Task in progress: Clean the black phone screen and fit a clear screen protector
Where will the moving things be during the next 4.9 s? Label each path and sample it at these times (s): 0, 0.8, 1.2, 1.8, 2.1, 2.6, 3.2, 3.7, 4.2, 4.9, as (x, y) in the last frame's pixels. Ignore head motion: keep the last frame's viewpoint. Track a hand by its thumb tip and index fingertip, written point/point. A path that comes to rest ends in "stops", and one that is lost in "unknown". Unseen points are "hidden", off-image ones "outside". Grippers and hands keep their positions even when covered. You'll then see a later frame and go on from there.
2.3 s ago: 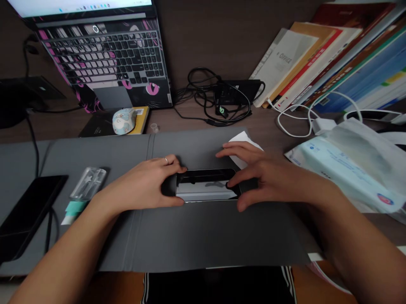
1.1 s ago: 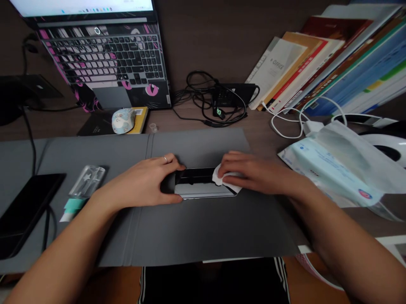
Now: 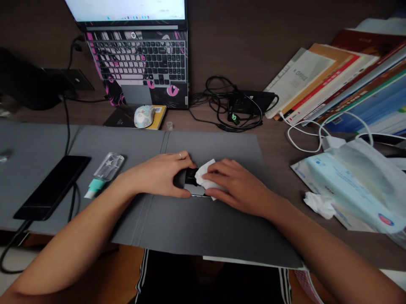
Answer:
white folded cleaning wipe: (207, 176) (217, 183) (216, 182) (211, 176) (207, 178) (204, 178) (199, 178) (198, 184) (202, 185) (190, 189)
left hand: (190, 193)/(197, 169) (190, 192)/(196, 170) (190, 193)/(196, 170) (190, 192)/(195, 169) (190, 193)/(195, 169) (190, 193)/(196, 171) (190, 193)/(191, 173) (189, 192)/(193, 172) (190, 194)/(195, 170) (186, 167)/(195, 171)
right hand: (209, 190)/(205, 180) (208, 204)/(218, 194) (208, 207)/(212, 190) (208, 202)/(205, 184) (207, 207)/(201, 185) (204, 209)/(197, 182) (203, 214)/(191, 183) (204, 212)/(194, 190) (203, 209)/(198, 192) (200, 225)/(183, 194)

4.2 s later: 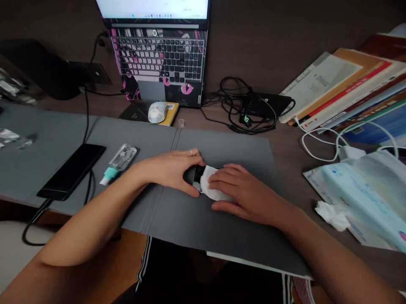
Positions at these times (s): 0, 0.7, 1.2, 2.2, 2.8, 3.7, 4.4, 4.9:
white folded cleaning wipe: (211, 183) (200, 186) (201, 184) (226, 184) (212, 175) (212, 179) (226, 185) (223, 180)
left hand: (198, 191)/(204, 169) (196, 165)/(204, 169) (195, 166)/(204, 169) (198, 188)/(204, 168) (198, 189)/(202, 169) (198, 189)/(206, 167) (196, 192)/(205, 170) (195, 193)/(207, 169)
right hand: (211, 207)/(207, 190) (207, 222)/(192, 190) (207, 223)/(193, 189) (216, 187)/(223, 188) (216, 200)/(207, 177) (220, 194)/(210, 186) (228, 197)/(225, 195) (221, 198)/(222, 190)

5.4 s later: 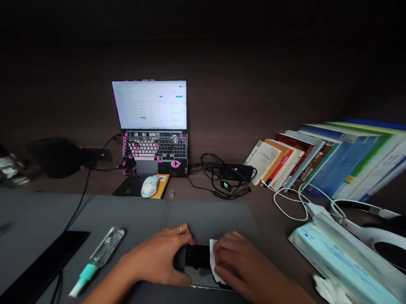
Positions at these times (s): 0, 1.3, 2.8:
white folded cleaning wipe: (216, 260) (218, 277) (223, 271)
left hand: (184, 289)/(194, 250) (188, 294)/(192, 252) (187, 298)/(192, 249)
right hand: (217, 269)/(220, 276) (215, 278)/(218, 283) (223, 261)/(220, 275)

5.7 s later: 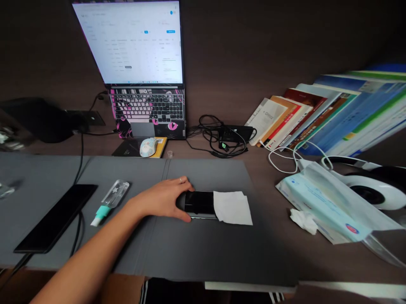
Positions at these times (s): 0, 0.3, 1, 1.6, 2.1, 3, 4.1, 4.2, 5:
white folded cleaning wipe: (233, 208) (233, 208) (202, 199) (191, 201) (198, 198) (190, 200) (189, 201) (192, 200) (189, 204)

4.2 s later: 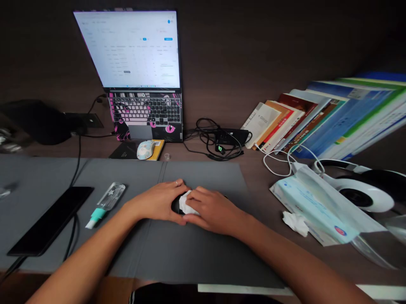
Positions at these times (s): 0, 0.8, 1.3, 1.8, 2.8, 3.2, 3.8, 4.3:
white folded cleaning wipe: (186, 203) (184, 207) (189, 210) (201, 211) (211, 203) (205, 192) (197, 193) (196, 198)
right hand: (185, 220)/(188, 207) (185, 234)/(186, 213) (190, 231)/(195, 222) (195, 222)/(201, 221) (202, 205)/(205, 207) (200, 205)/(201, 205) (199, 211)/(194, 201) (200, 211)/(198, 210)

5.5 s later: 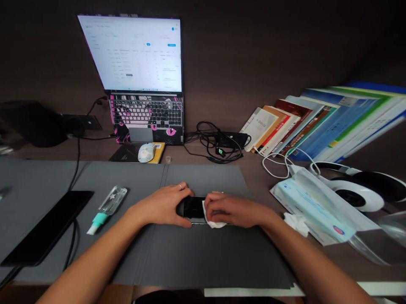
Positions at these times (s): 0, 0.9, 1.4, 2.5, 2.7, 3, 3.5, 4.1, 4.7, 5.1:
white folded cleaning wipe: (211, 215) (205, 213) (196, 199) (189, 208) (187, 206) (197, 218) (223, 212) (186, 202) (229, 209) (201, 202)
left hand: (189, 226)/(192, 200) (189, 225)/(190, 203) (190, 226)/(190, 202) (194, 232)/(198, 191) (195, 231)/(198, 198) (192, 235)/(198, 198) (192, 228)/(198, 197) (190, 229)/(196, 179) (187, 229)/(194, 198) (189, 228)/(196, 184)
right hand: (211, 220)/(213, 225) (204, 218)/(205, 222) (195, 233)/(187, 207) (189, 241)/(181, 209) (189, 249)/(187, 226) (197, 245)/(199, 230) (224, 217)/(224, 222) (183, 204)/(186, 208) (227, 215)/(225, 218) (199, 203)/(201, 207)

